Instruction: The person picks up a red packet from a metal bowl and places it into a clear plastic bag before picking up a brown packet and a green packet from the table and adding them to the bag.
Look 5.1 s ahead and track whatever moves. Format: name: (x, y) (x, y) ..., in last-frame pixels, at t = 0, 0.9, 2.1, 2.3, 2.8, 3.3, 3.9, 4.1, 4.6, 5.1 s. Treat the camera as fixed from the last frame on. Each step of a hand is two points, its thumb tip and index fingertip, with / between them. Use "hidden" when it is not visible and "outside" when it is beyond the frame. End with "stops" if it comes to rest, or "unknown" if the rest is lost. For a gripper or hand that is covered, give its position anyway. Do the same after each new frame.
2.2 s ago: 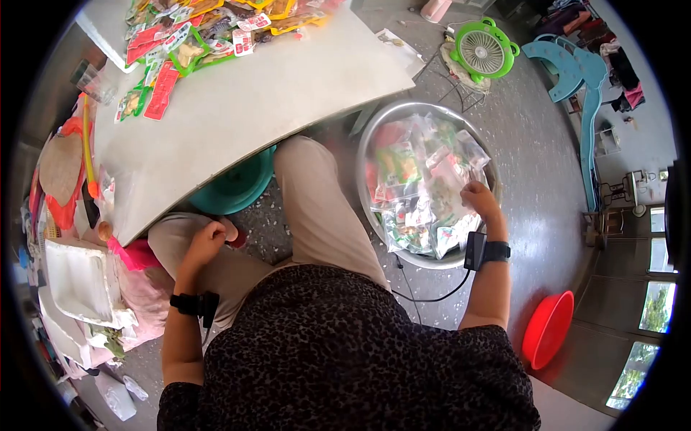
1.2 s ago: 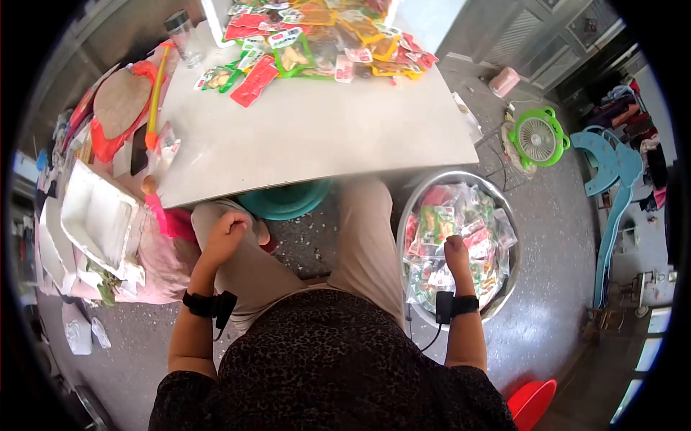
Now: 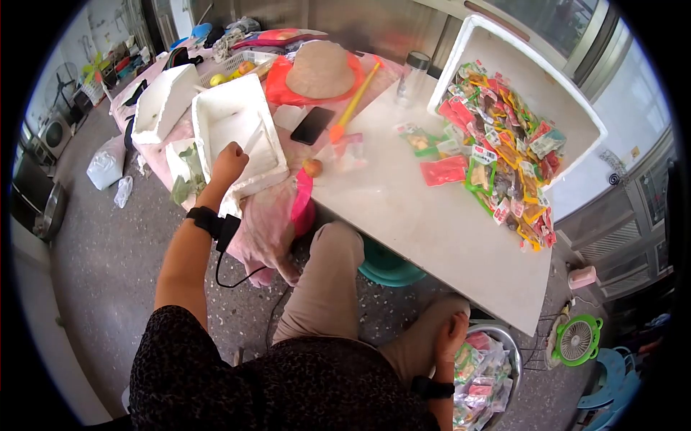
clear plastic bag: (240, 134) (335, 137) (407, 195) (407, 195) (412, 197) (411, 196) (402, 199) (412, 206) (415, 207) (430, 228)
green snack packet: (480, 172) (480, 172) (480, 172) (478, 173) (465, 236) (456, 235) (477, 258) (465, 264) (463, 267) (455, 260)
left hand: (243, 155)/(239, 155) (353, 179)/(345, 181) (420, 236)/(421, 233) (420, 236)/(421, 232) (421, 236)/(420, 234) (422, 236)/(420, 234) (422, 239)/(423, 233) (430, 246)/(432, 239) (433, 244)/(434, 235) (442, 254)/(444, 249)
right hand: (449, 323)/(454, 318) (462, 296)/(467, 291) (486, 178)/(498, 175) (477, 178)/(492, 176) (470, 250)/(478, 244) (475, 237)/(488, 235) (500, 269)/(499, 264) (489, 273)/(488, 269) (487, 274)/(486, 273) (476, 267)/(475, 263)

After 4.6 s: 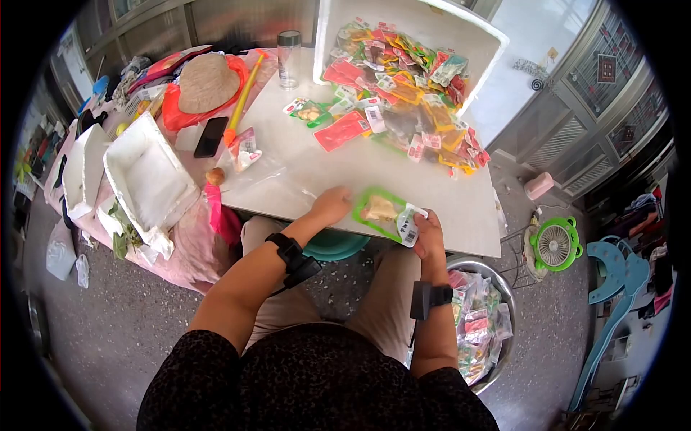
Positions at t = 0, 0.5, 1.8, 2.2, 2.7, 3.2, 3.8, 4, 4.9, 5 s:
clear plastic bag: (320, 176) (338, 189) (337, 172) (338, 171) (338, 172) (338, 174) (338, 181) (341, 184) stops
green snack packet: (388, 214) (377, 211) (344, 177) (344, 176) (344, 176) (345, 179) (339, 180) (344, 184) stops
green snack packet: (390, 139) (390, 139) (390, 139) (390, 139) (389, 135) (393, 148) (386, 198) (385, 228) stops
left hand: (348, 203)/(348, 194) (358, 210)/(359, 204) (355, 217)/(358, 210) (355, 218)/(358, 210) (355, 218)/(359, 211) (355, 219)/(357, 215) (377, 219)/(379, 210) (365, 238)/(371, 231) (359, 217)/(356, 218) (361, 218)/(359, 218)
right hand: (415, 213)/(414, 212) (401, 210)/(398, 207) (405, 159)/(411, 153) (402, 147)/(409, 142) (409, 144)/(412, 144) (414, 162)/(415, 162) (396, 227)/(389, 223) (419, 232)/(412, 227) (411, 238)/(410, 228) (406, 236)/(405, 228)

